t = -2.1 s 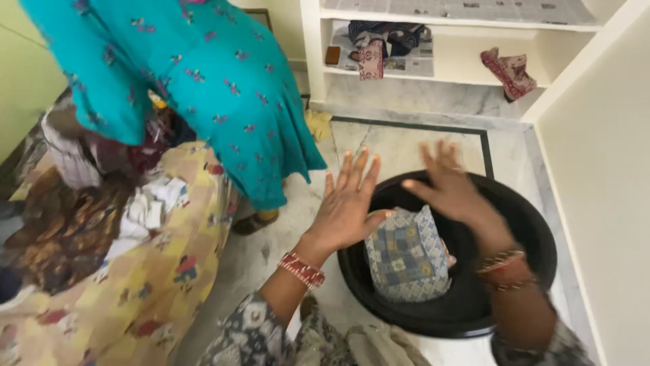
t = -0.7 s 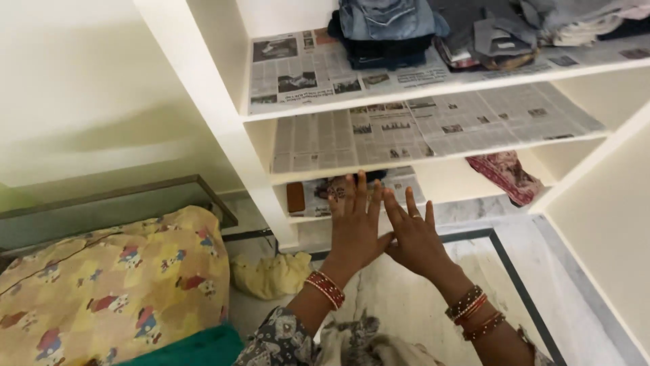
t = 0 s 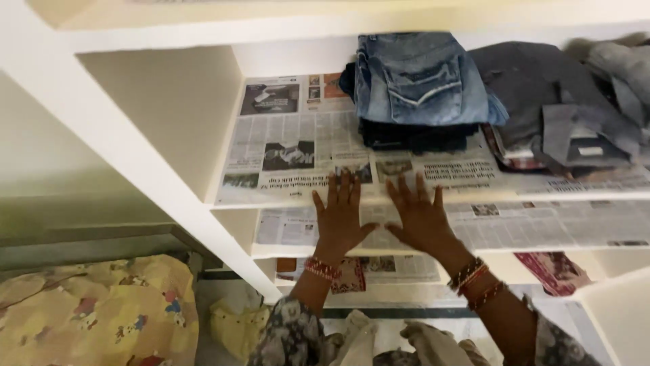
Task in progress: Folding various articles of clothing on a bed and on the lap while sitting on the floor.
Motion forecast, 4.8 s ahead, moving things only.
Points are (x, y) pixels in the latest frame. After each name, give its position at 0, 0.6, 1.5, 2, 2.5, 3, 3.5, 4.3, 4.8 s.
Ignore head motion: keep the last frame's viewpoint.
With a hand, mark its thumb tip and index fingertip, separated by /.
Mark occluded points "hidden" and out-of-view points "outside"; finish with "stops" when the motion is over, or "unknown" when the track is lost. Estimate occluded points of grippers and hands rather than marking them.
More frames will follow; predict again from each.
left hand: (379, 223)/(354, 177) (408, 230)/(379, 197) (417, 234)/(391, 210) (407, 247)/(388, 201) (404, 254)/(381, 206) (405, 258)/(388, 215) (395, 255)/(384, 204) (537, 348)/(504, 302) (608, 238)/(584, 179)
right hand: (387, 228)/(391, 181) (419, 257)/(405, 209) (422, 227)/(416, 201) (423, 246)/(420, 208) (425, 260)/(423, 216) (457, 249)/(450, 227) (522, 234)/(527, 205) (587, 318)/(564, 289) (616, 237)/(586, 226)

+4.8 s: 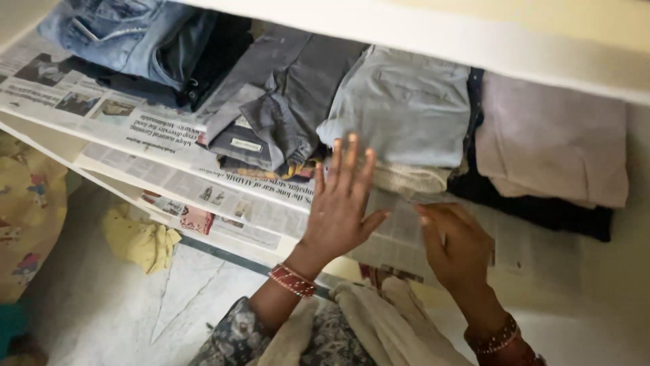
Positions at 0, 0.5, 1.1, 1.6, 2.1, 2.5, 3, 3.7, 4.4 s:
left hand: (391, 210)/(370, 146) (385, 222)/(373, 177) (246, 227)/(221, 204) (225, 156)/(203, 130) (265, 109)/(257, 70) (262, 106)/(254, 70) (245, 124)/(243, 89) (77, 173)/(62, 163) (35, 256)/(14, 249)
right hand: (423, 217)/(421, 203) (453, 195)/(480, 160) (339, 209)/(341, 185) (300, 137)/(314, 108) (284, 114)/(294, 78) (273, 109)/(287, 76) (309, 108)/(336, 88) (189, 107)/(181, 95) (112, 215)/(87, 203)

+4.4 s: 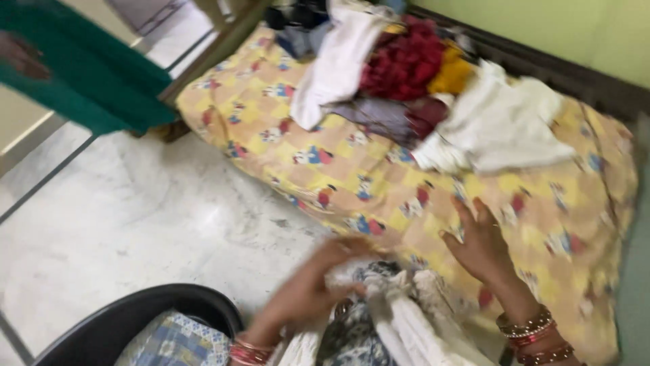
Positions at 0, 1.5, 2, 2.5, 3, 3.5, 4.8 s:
red shirt with black leaf print: (402, 63) (372, 89) (324, 112) (249, 165) (162, 300) (162, 350) (337, 357)
left hand: (363, 288)/(373, 252) (357, 90)/(350, 64) (265, 50)/(264, 27) (109, 191)/(109, 184) outside outside outside
right hand: (445, 232)/(461, 194) (404, 54)/(391, 51) (403, 56)/(390, 47) (307, 72)/(281, 71) (109, 115)/(109, 121) (287, 307)/(272, 307) (327, 305)/(310, 325)

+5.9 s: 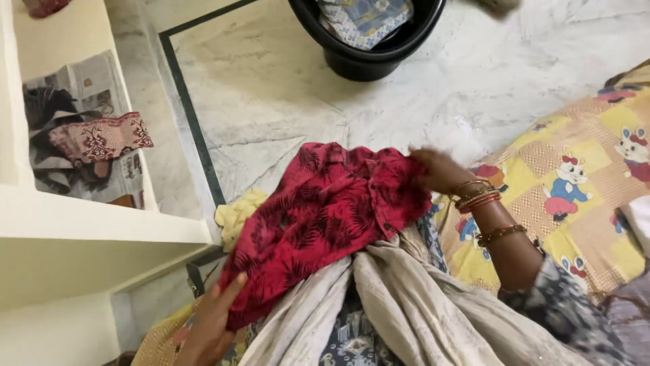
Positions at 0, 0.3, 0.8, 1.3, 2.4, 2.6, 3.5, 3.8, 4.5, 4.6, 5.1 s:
red shirt with black leaf print: (320, 213) (315, 197) (410, 147) (599, 194) (550, 235) (576, 247) (590, 262) (569, 274) (627, 278) (608, 272) outside
left hand: (221, 271)/(238, 258) (211, 227)/(218, 205) (250, 73)/(245, 22) (544, 56)/(531, 28) (444, 194)/(446, 190) (473, 169)/(469, 151) (472, 189)/(487, 186) (446, 237)/(447, 222) (454, 252)/(465, 237) (411, 261)/(439, 248) (568, 129)/(584, 132)
right hand: (416, 174)/(406, 150) (466, 162)/(463, 150) unknown

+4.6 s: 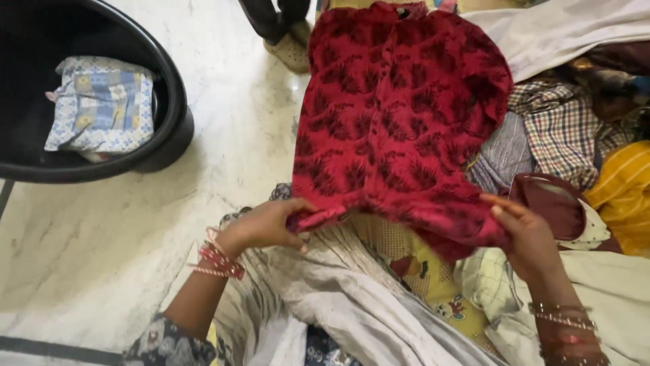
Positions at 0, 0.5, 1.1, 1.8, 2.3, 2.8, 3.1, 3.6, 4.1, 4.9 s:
red shirt with black leaf print: (398, 122) (392, 91) (396, 127) (391, 119) (388, 121) (396, 125) (393, 124) (390, 125) (392, 124) (379, 131)
left hand: (307, 244)/(316, 213) (279, 79)/(288, 73) (277, 170)/(275, 167) (323, 196)/(327, 191) (296, 177)/(306, 164) (369, 220)/(366, 216) (363, 208)/(361, 204) (380, 213)/(375, 204) (279, 172)/(285, 168) (248, 198)/(256, 188)
right hand: (497, 208)/(487, 193) (516, 92)/(514, 84) (486, 201)/(486, 184) (391, 204)/(387, 197) (397, 234)/(380, 199) (380, 226)/(381, 215) (378, 229)/(377, 218) (385, 210)/(386, 195) (429, 185)/(434, 182) (378, 255)/(379, 249)

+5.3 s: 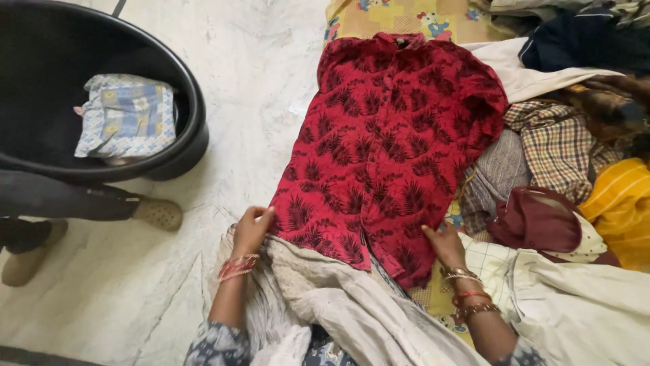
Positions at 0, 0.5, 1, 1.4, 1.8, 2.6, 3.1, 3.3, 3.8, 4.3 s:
red shirt with black leaf print: (386, 153) (380, 149) (390, 141) outside (421, 146) (392, 168) (277, 181) (204, 112) (390, 166) (387, 157)
left hand: (271, 212)/(265, 213) (264, 205)/(269, 198) (271, 184)/(276, 188) outside (235, 157)/(246, 132) (318, 188)/(334, 185) (162, 82)/(191, 69) outside (395, 162)/(378, 132) (328, 202)/(320, 183)
right hand: (422, 227)/(432, 222) (463, 237)/(456, 229) (476, 181)/(459, 186) outside (617, 173)/(607, 170) (365, 251)/(332, 225) (350, 302)/(328, 296) (391, 270)/(367, 260) (505, 268)/(500, 259) (504, 234)/(539, 224)

